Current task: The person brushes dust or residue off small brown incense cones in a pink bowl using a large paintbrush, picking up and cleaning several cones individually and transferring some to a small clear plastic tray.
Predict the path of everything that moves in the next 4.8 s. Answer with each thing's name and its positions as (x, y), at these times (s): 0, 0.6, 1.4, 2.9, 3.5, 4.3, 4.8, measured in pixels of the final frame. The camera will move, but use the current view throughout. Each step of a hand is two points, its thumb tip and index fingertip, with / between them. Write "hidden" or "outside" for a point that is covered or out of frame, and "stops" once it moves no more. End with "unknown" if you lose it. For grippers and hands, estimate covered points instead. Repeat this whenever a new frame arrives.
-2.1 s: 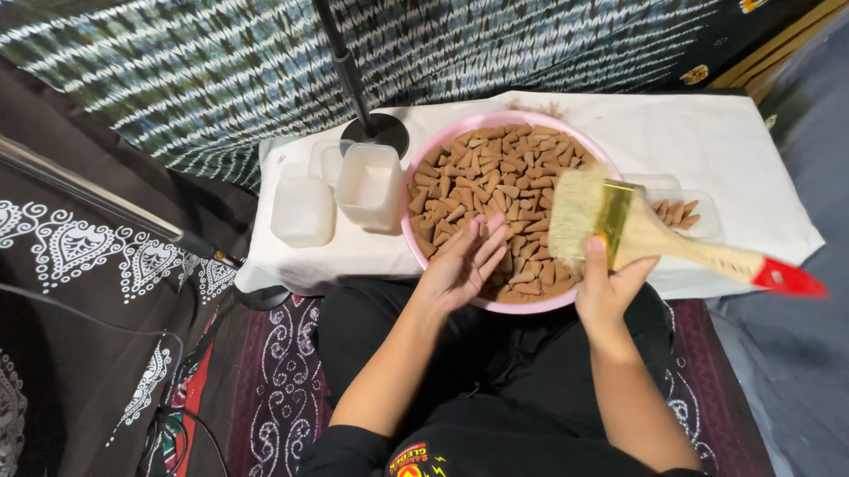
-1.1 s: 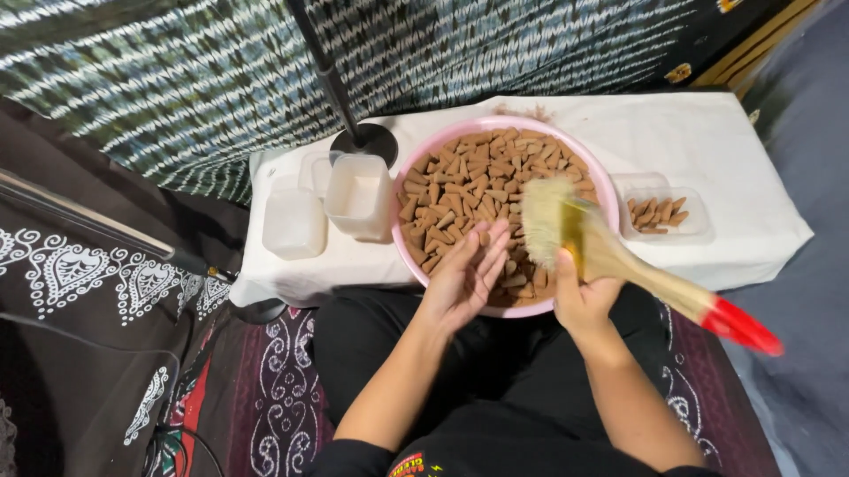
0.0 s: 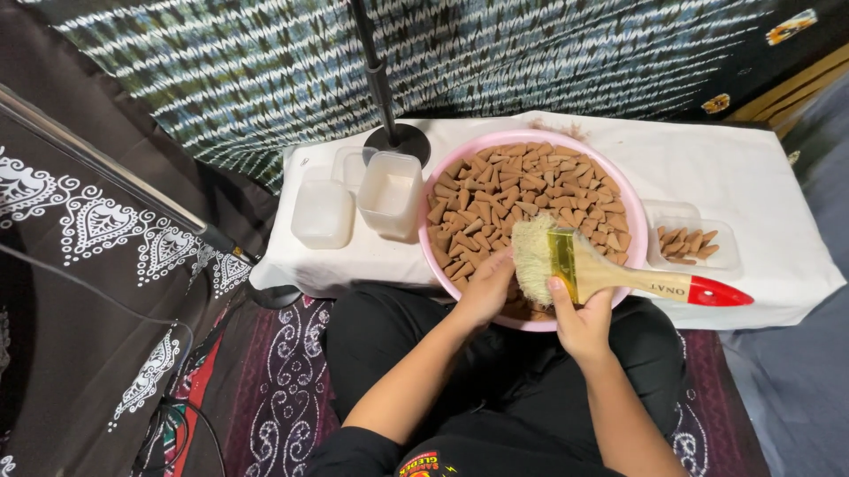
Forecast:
large paintbrush with red-tipped wooden handle: (600, 272) (604, 264) (608, 265) (625, 274) (588, 271) (600, 264) (587, 279)
left hand: (519, 251)/(537, 240) (534, 272)/(539, 240) (533, 269)/(518, 247) (529, 265)/(519, 247) (519, 262)/(518, 244) (521, 269)/(522, 249) (515, 264)/(517, 246)
right hand: (549, 279)/(581, 255) (558, 274)/(593, 248) (562, 274)/(596, 242) (581, 269)/(609, 253) (543, 292)/(564, 277) (564, 279)/(588, 260) (546, 284)/(568, 260)

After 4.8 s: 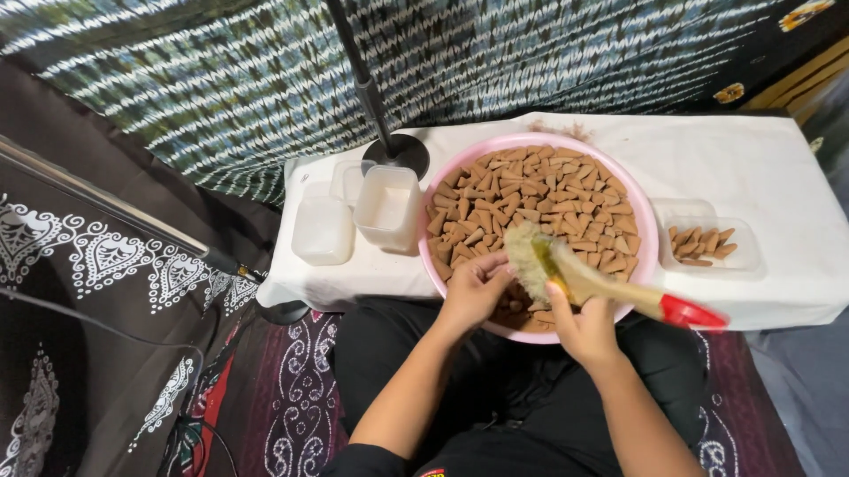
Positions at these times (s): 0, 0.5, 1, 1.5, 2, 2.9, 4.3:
large paintbrush with red-tipped wooden handle: (586, 281) (634, 284) (578, 279) (631, 282) (651, 281) (580, 274) (572, 286)
small brown incense cone: (519, 267) (522, 264) (512, 262) (502, 260) (506, 266) hidden (700, 281)
left hand: (512, 269)/(514, 251) (514, 268)/(515, 250) (505, 268)/(513, 249) (502, 262)/(514, 239) (498, 267)/(519, 249) (513, 272)/(523, 256) (686, 278)/(696, 273)
right hand: (545, 288)/(566, 262) (572, 282)/(616, 253) (535, 297)/(560, 286) (565, 282)/(607, 261) (591, 275)/(638, 252) (538, 290)/(561, 297) (705, 283)/(714, 275)

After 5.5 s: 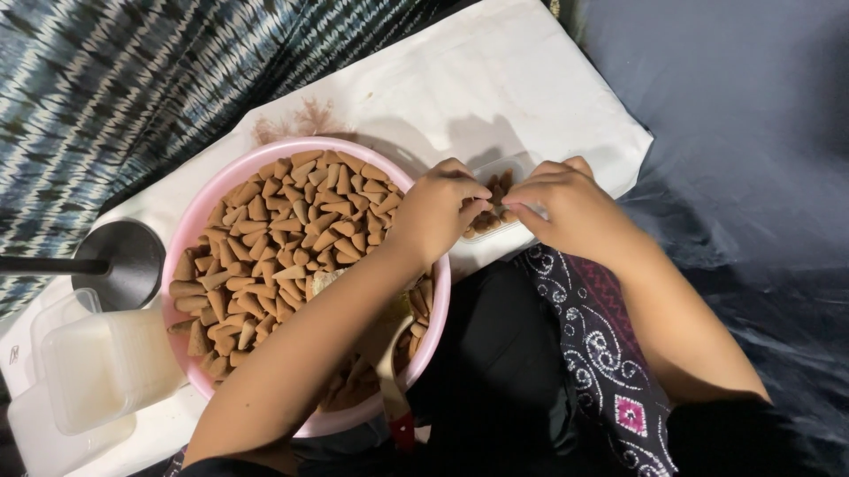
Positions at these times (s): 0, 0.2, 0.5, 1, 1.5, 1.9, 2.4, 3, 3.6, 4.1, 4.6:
large paintbrush with red-tipped wooden handle: (371, 342) (371, 342) (371, 342) (369, 323) (493, 271) (501, 267) (492, 262) (439, 318) (459, 305) (373, 304) (415, 301)
small brown incense cone: hidden hidden hidden hidden hidden hidden (310, 282) (334, 298) (354, 311) (337, 304) (319, 298)
left hand: (481, 202)/(487, 200) (458, 223)/(465, 216) (295, 299)/(307, 279) (239, 359)/(257, 336) (345, 293)/(318, 262) (340, 279)/(311, 258) (282, 297)/(298, 277) (368, 343)/(345, 300) (367, 336)/(342, 292) (339, 299)/(335, 269) (311, 303)/(309, 264)
right hand: (517, 210)/(508, 210) (535, 210)/(525, 204) (418, 326)/(387, 315) (415, 284)/(375, 269) (484, 264)/(494, 226) (486, 263)/(495, 230) (475, 263)/(481, 227) (397, 322)/(409, 285) (421, 294)/(442, 253) (363, 313)/(376, 291) (380, 289)/(397, 255)

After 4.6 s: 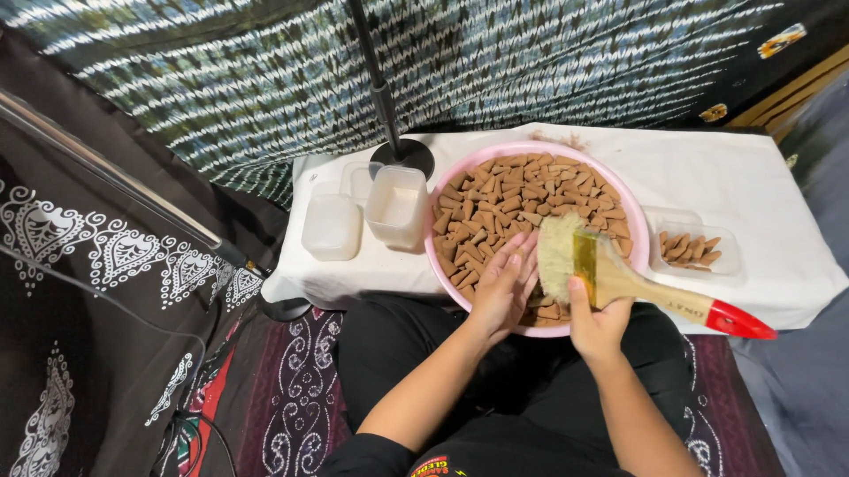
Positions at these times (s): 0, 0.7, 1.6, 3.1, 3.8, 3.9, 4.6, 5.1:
large paintbrush with red-tipped wooden handle: (626, 281) (627, 259) (603, 271) (583, 276) (682, 296) (582, 299) (638, 268) (607, 291)
small brown incense cone: (519, 257) (523, 268) hidden hidden (506, 270) (508, 271) (517, 281) hidden
left hand: (519, 254)/(522, 233) (517, 262)/(533, 246) (518, 271)/(514, 252) (503, 253)/(519, 243) (498, 252)/(530, 244) (514, 265)/(533, 257) (509, 265)/(532, 255) (522, 266)/(534, 250)
right hand: (571, 275)/(602, 257) (577, 262)/(616, 244) (557, 273)/(584, 257) (534, 285)/(556, 260) (610, 269)/(661, 256) (528, 298)/(554, 272) (580, 268)/(620, 243) (551, 296)/(581, 269)

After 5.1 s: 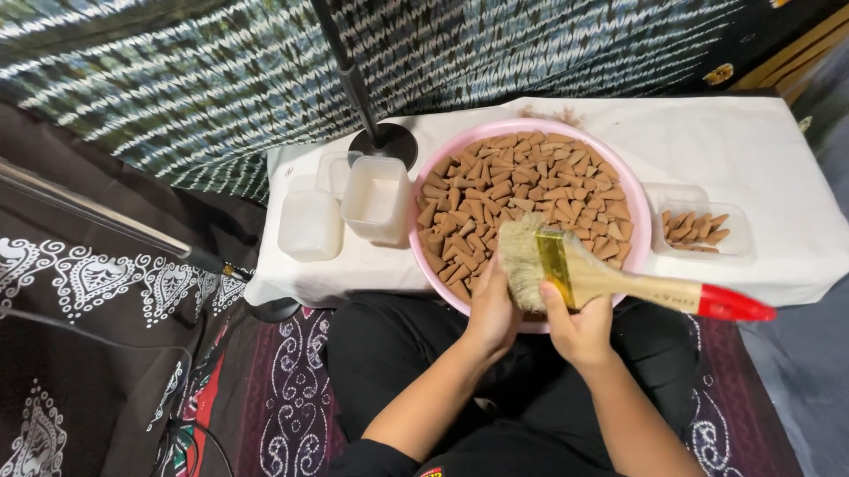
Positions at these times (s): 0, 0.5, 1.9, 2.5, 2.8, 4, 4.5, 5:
large paintbrush with red-tipped wooden handle: (600, 277) (565, 263) (608, 265) (680, 309) (595, 286) (605, 262) (660, 292) (675, 292)
small brown incense cone: hidden hidden (507, 264) (515, 266) (517, 268) (523, 277) (487, 254) (510, 262)
left hand: (511, 256)/(524, 237) (496, 244)/(506, 230) (523, 269)/(484, 217) (516, 274)/(485, 223) (513, 272)/(488, 223) (522, 284)/(519, 264) (480, 252)/(490, 230) (515, 267)/(514, 246)
right hand: (542, 285)/(572, 256) (532, 282)/(559, 272) (557, 281)/(578, 262) (611, 287)/(643, 252) (550, 287)/(567, 251) (564, 273)/(591, 254) (598, 273)/(639, 245) (609, 272)/(652, 245)

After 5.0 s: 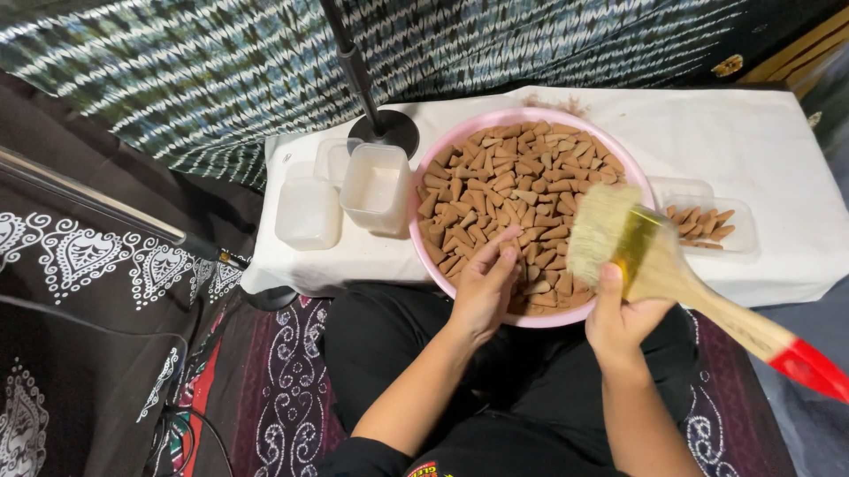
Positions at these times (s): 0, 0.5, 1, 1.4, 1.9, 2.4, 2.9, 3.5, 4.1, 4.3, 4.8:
large paintbrush with red-tipped wooden handle: (677, 277) (620, 267) (620, 248) (593, 265) (595, 272) (568, 274) (587, 269) (662, 292) (735, 298) (616, 261) (574, 260)
left hand: (514, 251)/(513, 230) (491, 242)/(494, 220) (506, 253)/(499, 233) (512, 252)/(507, 231) (509, 258)/(505, 233) (496, 255)/(499, 233) (517, 263)/(503, 231) (497, 268)/(455, 222) (495, 248)/(502, 229) (496, 251)/(509, 226) (489, 246)/(500, 229)
right hand: (610, 256)/(654, 229) (571, 270)/(596, 241) (573, 255)/(594, 254) (542, 276)/(568, 246) (539, 281)/(561, 250) (527, 273)/(538, 273) (533, 276)/(550, 252) (599, 285)/(630, 253) (659, 276)/(727, 255) (569, 278)/(599, 247) (530, 273)/(554, 267)

